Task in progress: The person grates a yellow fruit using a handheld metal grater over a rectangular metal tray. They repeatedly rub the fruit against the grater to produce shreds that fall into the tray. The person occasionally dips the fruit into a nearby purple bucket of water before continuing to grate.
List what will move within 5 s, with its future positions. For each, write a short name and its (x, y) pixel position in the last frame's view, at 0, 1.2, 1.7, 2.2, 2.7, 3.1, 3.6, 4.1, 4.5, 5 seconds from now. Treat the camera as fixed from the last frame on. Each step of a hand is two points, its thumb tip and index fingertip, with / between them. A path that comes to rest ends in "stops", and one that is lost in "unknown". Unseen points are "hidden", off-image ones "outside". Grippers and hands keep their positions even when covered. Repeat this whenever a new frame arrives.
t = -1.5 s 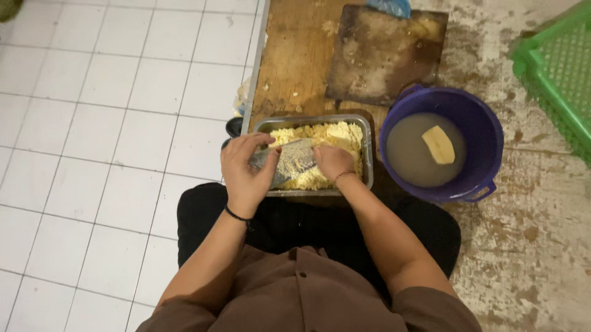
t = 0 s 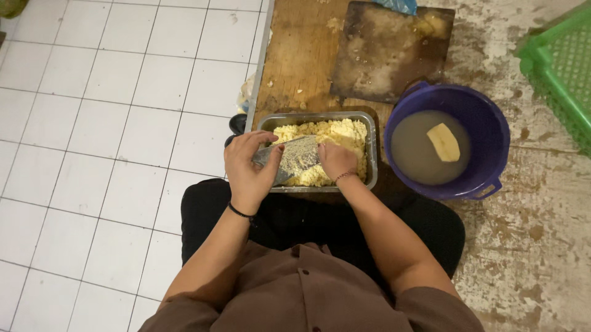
right hand: (320, 142)/(326, 151) (316, 153)/(326, 167) (316, 151)/(321, 161) (313, 153)/(319, 160) (313, 151)/(322, 166) (311, 151)/(318, 161) (316, 145)/(322, 157) (325, 148)/(330, 161) (325, 151)/(328, 156) (320, 153)/(322, 161)

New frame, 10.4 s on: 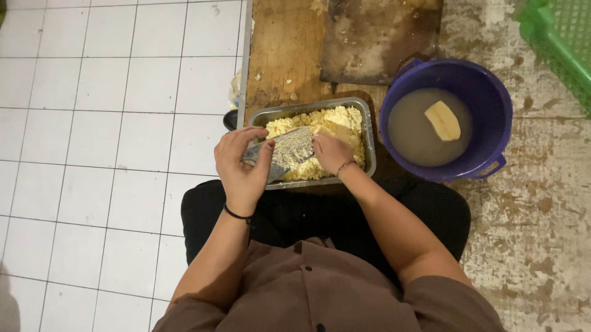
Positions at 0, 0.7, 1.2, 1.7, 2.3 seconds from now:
left hand: (271, 143)/(264, 136) (270, 142)/(263, 135) (271, 142)/(265, 135) (270, 140)/(264, 135) (254, 149)/(246, 143)
right hand: (315, 142)/(316, 146) (316, 142)/(318, 148) (316, 139)/(318, 145) (322, 133)/(325, 140) (332, 128)/(334, 136)

